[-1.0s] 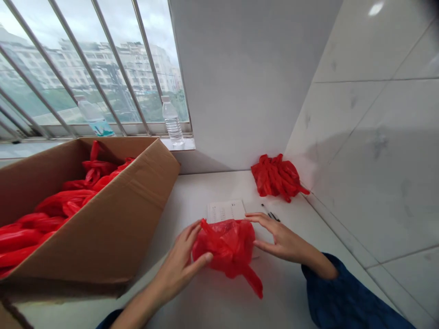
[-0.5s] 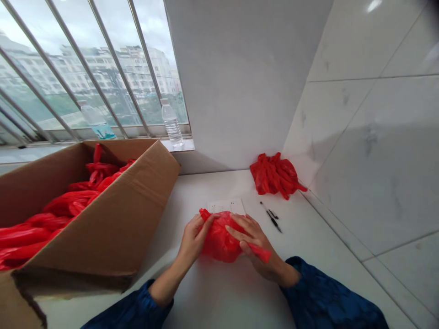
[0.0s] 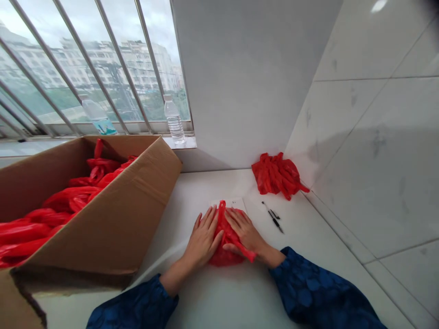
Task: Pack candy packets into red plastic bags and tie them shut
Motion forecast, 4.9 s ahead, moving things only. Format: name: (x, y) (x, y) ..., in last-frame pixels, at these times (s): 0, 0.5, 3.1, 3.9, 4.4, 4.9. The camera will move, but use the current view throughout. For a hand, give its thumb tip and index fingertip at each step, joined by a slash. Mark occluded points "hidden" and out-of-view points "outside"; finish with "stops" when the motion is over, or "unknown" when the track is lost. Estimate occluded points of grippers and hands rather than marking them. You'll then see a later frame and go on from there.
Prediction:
red plastic bag: hidden hidden hidden (259, 173) (234, 230) (224, 215)
left hand: (222, 231)/(222, 212) (222, 231)/(224, 219) (199, 264)/(206, 250) (220, 254)/(220, 261) (209, 215)/(213, 205) (216, 204)/(217, 208)
right hand: (223, 245)/(225, 212) (222, 242)/(222, 217) (271, 197)/(269, 188) (263, 154)/(259, 151) (250, 165)/(246, 178) (254, 185)/(258, 166)

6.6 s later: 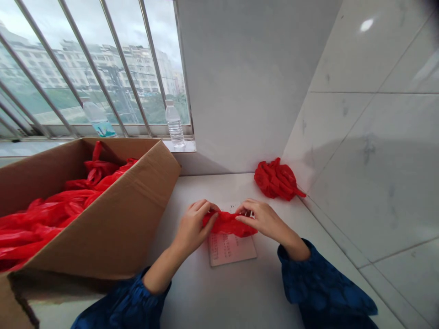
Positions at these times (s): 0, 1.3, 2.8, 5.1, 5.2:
red plastic bag: (229, 224) (233, 230) (227, 238) (225, 238) (223, 233)
left hand: (215, 213)/(217, 215) (222, 225)/(227, 213) (193, 243)/(201, 198) (206, 248)/(208, 205) (205, 240)/(205, 200)
right hand: (239, 217)/(240, 217) (236, 215)/(235, 216) (290, 247)/(277, 246) (238, 238)/(230, 229) (236, 240)/(226, 224)

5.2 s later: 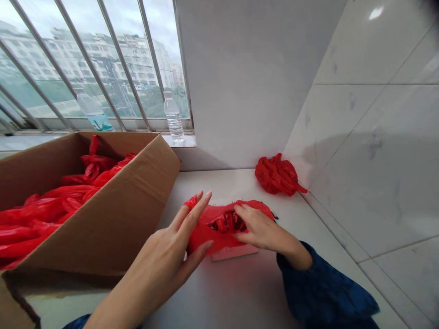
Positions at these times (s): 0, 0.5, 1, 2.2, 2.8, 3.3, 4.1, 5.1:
red plastic bag: (225, 229) (224, 226) (222, 220) (220, 227) (221, 222) (223, 221) (225, 250) (227, 246)
red candy packet with black lettering: (232, 222) (232, 212) (229, 222) (229, 220) hidden hidden hidden hidden
left hand: (207, 236)/(207, 195) (207, 219)/(212, 220) (216, 214)/(211, 222) (201, 229)/(206, 199) (183, 214)/(168, 182) (199, 204)/(208, 203) (235, 232)/(236, 251) (211, 206)/(219, 202)
right hand: (237, 235)/(228, 220) (236, 228)/(231, 202) (229, 225)/(226, 225) (237, 213)/(229, 201) (288, 235)/(268, 213) (250, 205)/(247, 210) (231, 201)/(211, 201) (240, 218)/(251, 223)

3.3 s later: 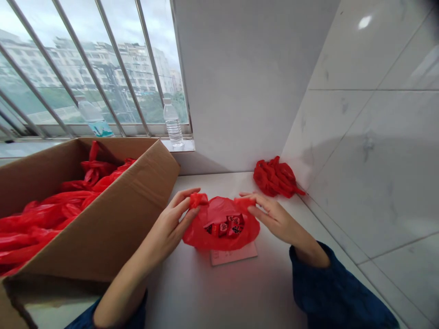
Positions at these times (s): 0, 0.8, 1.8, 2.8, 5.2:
red plastic bag: (222, 225) (224, 253) (226, 249) (231, 228) hidden
left hand: (198, 208)/(207, 206) (234, 235)/(235, 254) (209, 210)/(217, 206) (232, 225)/(230, 213) unknown
right hand: (248, 208)/(245, 213) (229, 204)/(210, 204) (238, 221)/(249, 226) (231, 212)/(231, 208) (237, 231)/(238, 236)

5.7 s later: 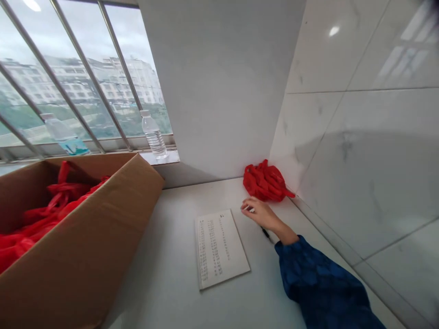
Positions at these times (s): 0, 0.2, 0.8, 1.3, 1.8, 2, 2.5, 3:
red plastic bag: hidden (256, 183) (217, 216) (211, 240) (211, 236) (212, 240) (214, 238) (216, 244)
right hand: (243, 211)/(241, 210) (251, 198)/(250, 193) (231, 205)/(236, 207) (222, 228)/(222, 225) (235, 223)/(239, 227) (237, 231)/(238, 230) (228, 221)/(232, 226) (223, 231)/(225, 224)

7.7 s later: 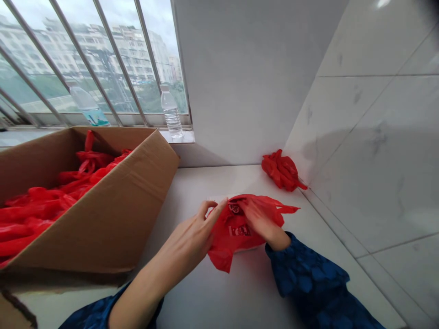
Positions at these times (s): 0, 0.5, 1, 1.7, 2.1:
red and white candy packet: (239, 230) (240, 231) (233, 213) (234, 211) (239, 206)
left hand: (206, 230)/(230, 200) (209, 231)/(232, 203) (205, 222)/(224, 212) (219, 210)/(218, 213) (224, 218)/(221, 222)
right hand: (243, 203)/(234, 201) (242, 230)/(235, 223) (235, 219)/(231, 218) (229, 219)/(227, 209) (234, 208)/(230, 206)

